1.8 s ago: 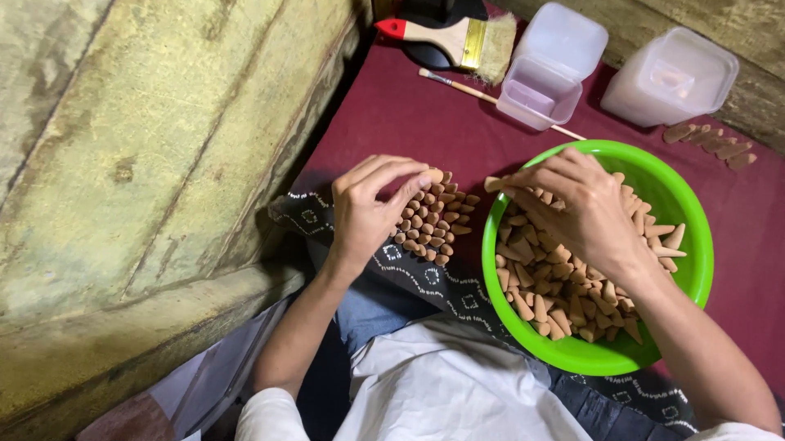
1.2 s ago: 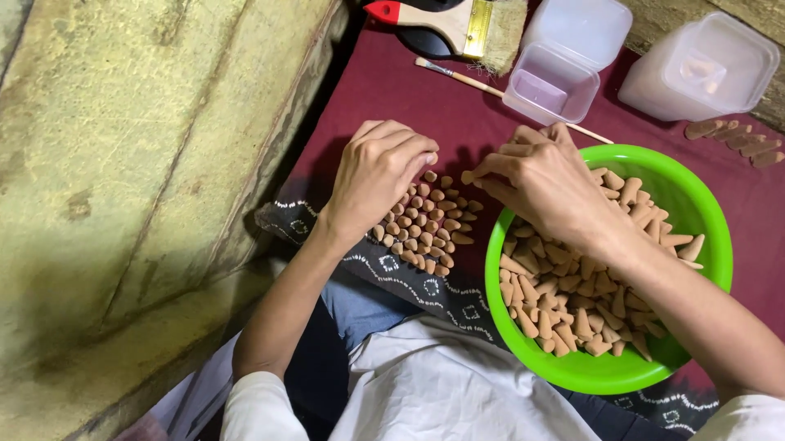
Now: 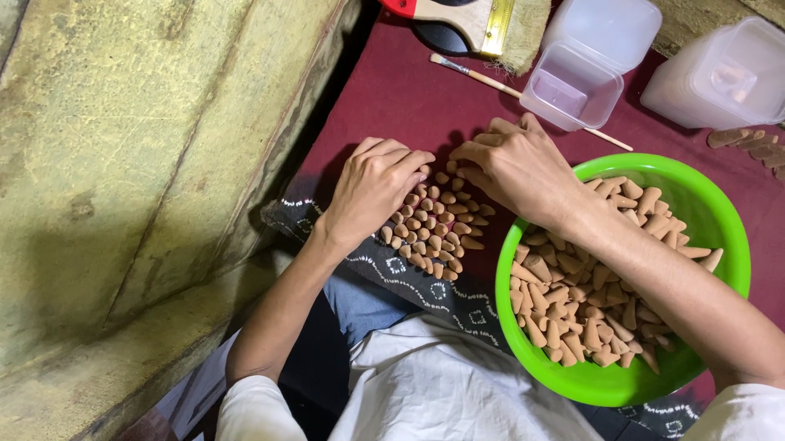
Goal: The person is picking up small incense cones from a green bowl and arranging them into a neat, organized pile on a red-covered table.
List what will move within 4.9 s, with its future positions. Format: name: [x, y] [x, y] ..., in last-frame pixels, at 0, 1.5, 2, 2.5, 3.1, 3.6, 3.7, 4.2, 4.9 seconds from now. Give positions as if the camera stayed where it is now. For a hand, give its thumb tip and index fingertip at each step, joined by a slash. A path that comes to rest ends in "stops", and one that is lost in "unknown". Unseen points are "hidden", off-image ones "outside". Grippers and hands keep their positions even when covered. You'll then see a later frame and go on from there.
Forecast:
brown incense cone: hidden hidden hidden hidden hidden [682, 278] [688, 286] [438, 225] [389, 194]
brown incense cone: hidden hidden hidden hidden hidden [715, 298] [701, 294] [538, 233] [410, 181]
left hand: [422, 176]/[425, 168] [601, 304]/[615, 279] [596, 294]/[608, 271] [623, 286]/[644, 261] [622, 249]/[680, 252] [667, 279]/[681, 269] [690, 293]/[683, 273] [440, 223]/[436, 216] [384, 195]/[389, 181]
right hand: [481, 175]/[475, 166] [625, 320]/[627, 276] [646, 321]/[643, 298] [690, 306]/[706, 277] [704, 316]/[711, 304] [722, 320]/[731, 303] [711, 315]/[719, 296] [571, 249]/[577, 240] [438, 191]/[418, 173]

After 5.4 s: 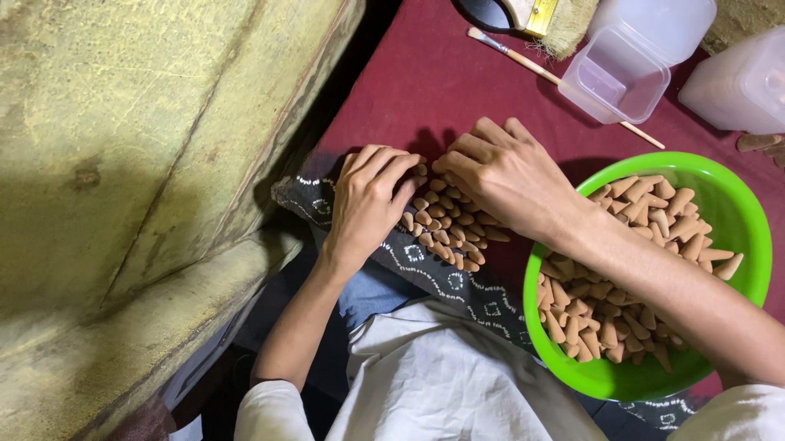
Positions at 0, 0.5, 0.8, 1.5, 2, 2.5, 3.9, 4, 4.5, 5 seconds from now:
brown incense cone: [438, 167] [453, 156] [453, 156] [453, 156] [453, 156] [453, 156] hidden hidden hidden hidden
brown incense cone: hidden hidden hidden hidden hidden [685, 296] [404, 197] [404, 198] [396, 202] [396, 200]
brown incense cone: hidden hidden hidden hidden hidden [659, 283] [436, 170] [419, 173] [428, 181] [424, 184]
left hand: [412, 179]/[417, 157] [437, 196]/[433, 170] [487, 232]/[490, 208] [630, 293]/[670, 259] [627, 290]/[641, 262] [680, 312]/[684, 286] [402, 203]/[403, 191] [398, 204]/[400, 193] stops
right hand: [480, 177]/[449, 156] [499, 190]/[499, 169] [568, 248]/[571, 231] [657, 307]/[672, 263] [664, 320]/[673, 285] [706, 314]/[725, 299] [463, 195]/[454, 185] [455, 196]/[446, 187] [452, 199]/[441, 186] [440, 192]/[433, 173]

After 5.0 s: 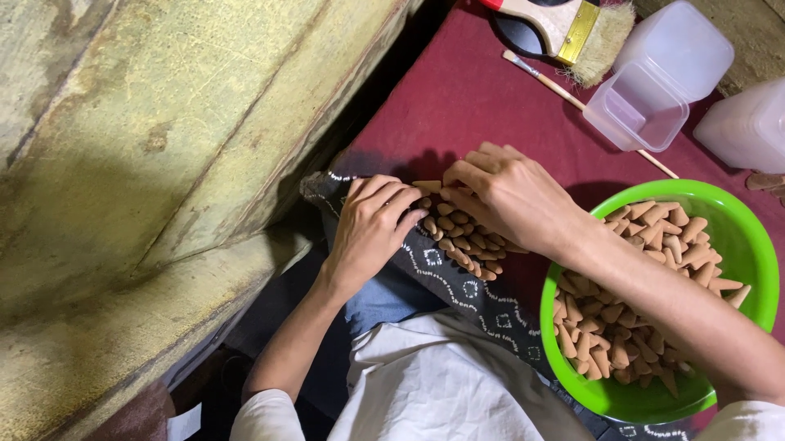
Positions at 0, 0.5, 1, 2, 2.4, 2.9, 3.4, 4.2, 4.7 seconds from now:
brown incense cone: [427, 185] [425, 181] [449, 179] [465, 177] stops
left hand: [422, 212]/[422, 197] [406, 198]/[403, 184] [422, 211]/[424, 195] [423, 213]/[429, 191] [412, 204]/[426, 176] [439, 218]/[433, 205] [436, 216]/[441, 202] [433, 205]/[438, 187] [441, 207]/[431, 203]
right hand: [467, 200]/[461, 181] [439, 189]/[433, 176] [470, 186]/[466, 180] [516, 197]/[507, 178] [573, 241]/[566, 208] [560, 258]/[553, 230] [542, 260]/[534, 233] stops

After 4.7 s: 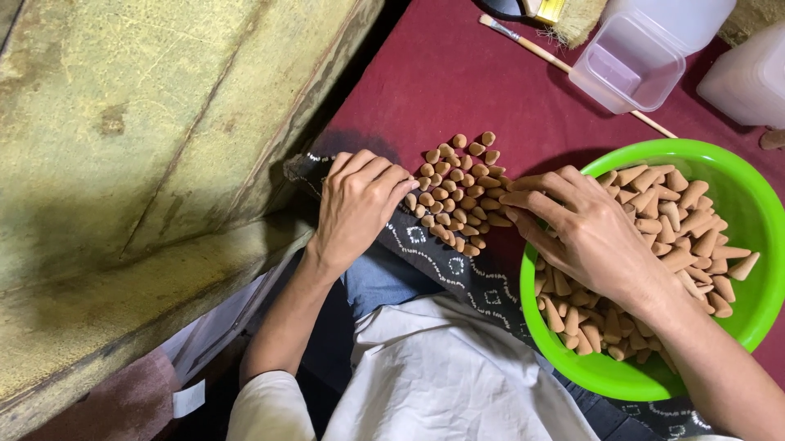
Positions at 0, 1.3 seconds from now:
left hand: [416, 181]/[405, 178] [390, 189]/[397, 166]
right hand: [514, 225]/[510, 200] [463, 184]/[466, 185]

